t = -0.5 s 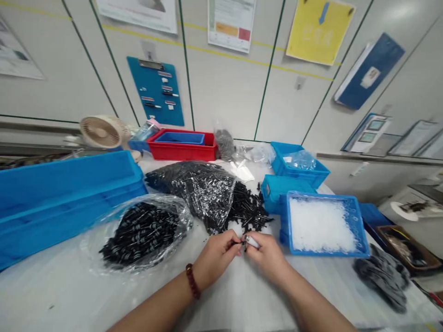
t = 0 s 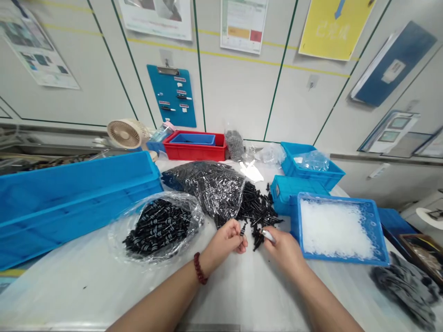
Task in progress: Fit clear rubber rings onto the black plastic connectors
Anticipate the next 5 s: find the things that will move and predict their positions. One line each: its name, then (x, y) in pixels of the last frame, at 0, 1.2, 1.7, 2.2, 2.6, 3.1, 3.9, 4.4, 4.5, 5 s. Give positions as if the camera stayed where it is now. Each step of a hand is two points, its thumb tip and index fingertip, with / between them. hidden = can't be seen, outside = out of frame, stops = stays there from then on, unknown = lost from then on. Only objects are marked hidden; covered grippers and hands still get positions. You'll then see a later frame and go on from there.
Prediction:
small silver ring-fitting tool: (268, 235) (260, 236) (260, 236) (257, 246) (258, 248) (255, 245) (265, 237) (262, 237) (262, 237) (258, 246)
bunch of black plastic connectors: (243, 231) (239, 231) (239, 230) (241, 240) (243, 242) (242, 241) (237, 234) stops
left hand: (245, 240)/(238, 234) (246, 231)/(251, 227) (241, 231)/(245, 231) (245, 243)/(247, 246) (248, 247)/(252, 246) (247, 241)/(250, 244) (246, 235)/(248, 230) (244, 230)/(248, 233) (243, 231)/(248, 229) (250, 230)/(251, 244)
right hand: (268, 240)/(260, 236) (260, 239)/(254, 239) (259, 238)/(258, 247) (257, 248)/(259, 256) (254, 248)/(258, 259) (256, 248)/(255, 257) (261, 236)/(261, 243) (265, 242)/(257, 237) (265, 240)/(257, 236) (260, 248)/(245, 237)

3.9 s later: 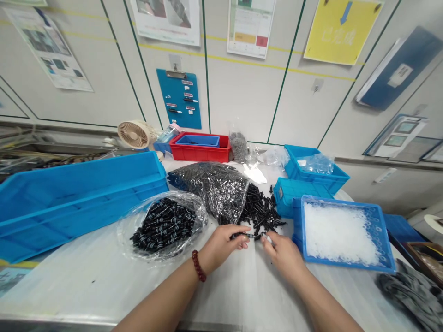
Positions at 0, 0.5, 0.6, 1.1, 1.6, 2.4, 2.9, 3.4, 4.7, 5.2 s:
small silver ring-fitting tool: (267, 239) (264, 239) (265, 238) (260, 248) (261, 237) (258, 245) (258, 246) (257, 245) (264, 239) (263, 239)
left hand: (249, 236)/(251, 231) (247, 231)/(251, 234) (246, 232)/(251, 230) (253, 231)/(254, 245) (248, 234)/(252, 235) (247, 243)/(248, 246) (247, 244)/(251, 244) (247, 240)/(253, 243) (231, 228)/(239, 219) (237, 233)/(239, 238)
right hand: (263, 238)/(263, 244) (268, 244)/(259, 238) (268, 242)/(260, 237) (262, 250)/(248, 238) (262, 240)/(262, 249) (261, 249)/(261, 257) (258, 248)/(259, 257) (259, 250)/(257, 257) (264, 242)/(258, 231) (263, 243)/(257, 233)

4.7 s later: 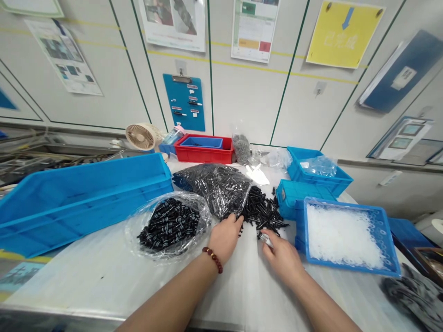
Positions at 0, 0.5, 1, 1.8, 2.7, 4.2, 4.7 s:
small silver ring-fitting tool: (267, 240) (265, 240) (262, 239) (260, 245) (260, 251) (262, 250) (264, 248)
bunch of black plastic connectors: (239, 231) (241, 238) (246, 237) (241, 236) (244, 243) stops
left hand: (233, 228)/(242, 220) (240, 234)/(242, 239) (249, 239)/(253, 240) (245, 239)/(247, 241) (250, 248)/(252, 249) (251, 244)/(254, 249) (252, 246)/(255, 246)
right hand: (266, 243)/(260, 232) (266, 244)/(259, 234) (265, 243)/(259, 243) (263, 249)/(257, 250) (259, 251)/(259, 260) (258, 250)/(264, 262) (260, 249)/(266, 260)

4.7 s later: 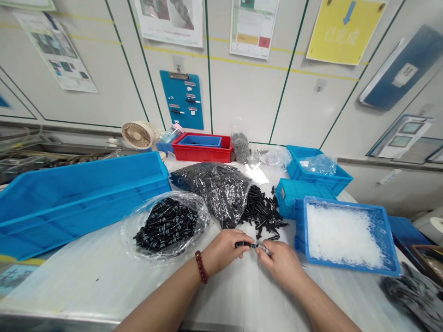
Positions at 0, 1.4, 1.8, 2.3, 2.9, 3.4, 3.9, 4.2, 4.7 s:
small silver ring-fitting tool: (263, 248) (262, 240) (257, 250) (259, 247) (259, 248) (262, 250) (263, 239) stops
bunch of black plastic connectors: (244, 243) (236, 231) (241, 244) (242, 243) (241, 242) (243, 245) (228, 226) (236, 240) (234, 231)
left hand: (251, 246)/(255, 245) (244, 230)/(246, 232) (250, 248)/(249, 248) (249, 245)/(253, 245) (249, 244)/(252, 246) (251, 247)/(254, 249) (243, 232)/(238, 230) (232, 240)/(236, 241) (237, 232)/(241, 230)
right hand: (259, 249)/(266, 260) (265, 244)/(262, 252) (261, 254)/(260, 262) (260, 251)/(261, 260) (260, 251)/(262, 261) (258, 250)/(266, 262) (265, 244)/(259, 244) (264, 245)/(258, 238) (263, 245)/(264, 254)

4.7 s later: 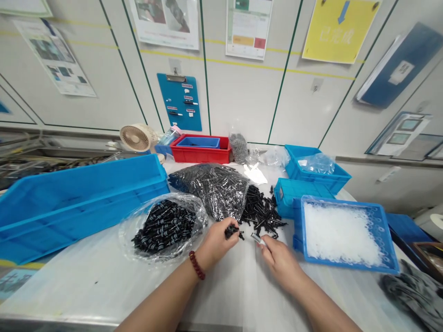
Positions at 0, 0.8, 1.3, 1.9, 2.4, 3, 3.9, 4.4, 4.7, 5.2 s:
small silver ring-fitting tool: (259, 240) (255, 248) (260, 250) (259, 247) (255, 246) (256, 248) (256, 245) (258, 244) (258, 245) (257, 247)
bunch of black plastic connectors: (232, 231) (237, 239) (240, 243) (238, 238) (233, 235) (233, 236) (235, 241) stops
left hand: (235, 232)/(239, 230) (245, 243)/(246, 246) (250, 247)/(251, 247) (247, 243)/(248, 247) (244, 240)/(248, 242) (241, 244)/(246, 245) (244, 242)/(251, 241) (242, 243)/(253, 239) (242, 243)/(252, 242) (243, 244)/(250, 246)
right hand: (261, 245)/(262, 253) (259, 252)/(259, 260) (257, 250)/(264, 263) (260, 251)/(259, 259) (260, 251)/(251, 253) (258, 251)/(260, 262) (259, 248)/(258, 255) (260, 247)/(259, 253) (260, 248)/(259, 253) (260, 250)/(259, 257)

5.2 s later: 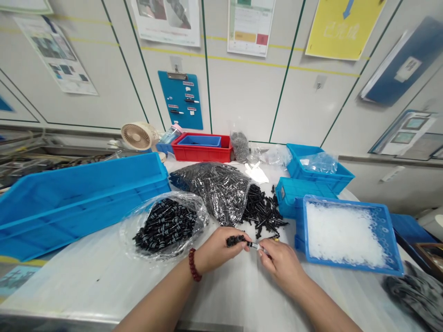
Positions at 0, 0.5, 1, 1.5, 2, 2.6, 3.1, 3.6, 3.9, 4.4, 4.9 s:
small silver ring-fitting tool: (258, 247) (261, 252) (263, 250) (270, 246) (272, 249) (270, 248) (288, 246) (350, 226) (285, 254) (279, 251) (267, 242)
bunch of black plastic connectors: (235, 240) (238, 245) (238, 245) (235, 240) (240, 243) (244, 248) (240, 239) (241, 242) (239, 240) (241, 241) (243, 238)
left hand: (244, 243)/(251, 246) (244, 250)/(252, 252) (248, 247)/(254, 247) (248, 241)/(249, 243) (253, 246)/(252, 246) (250, 248)/(254, 249) (252, 243)/(249, 242) (255, 251)/(251, 246) (254, 250)/(250, 244) (251, 245)/(255, 244) (244, 239)/(253, 238)
right hand: (261, 250)/(260, 256) (258, 253)/(265, 264) (259, 251)/(268, 261) (263, 246)/(265, 250) (264, 248)/(258, 245) (270, 249)/(262, 249) (281, 245)/(277, 244) (340, 228)/(334, 221) (269, 251)/(270, 240) (263, 248)/(262, 242) (255, 238)/(254, 235)

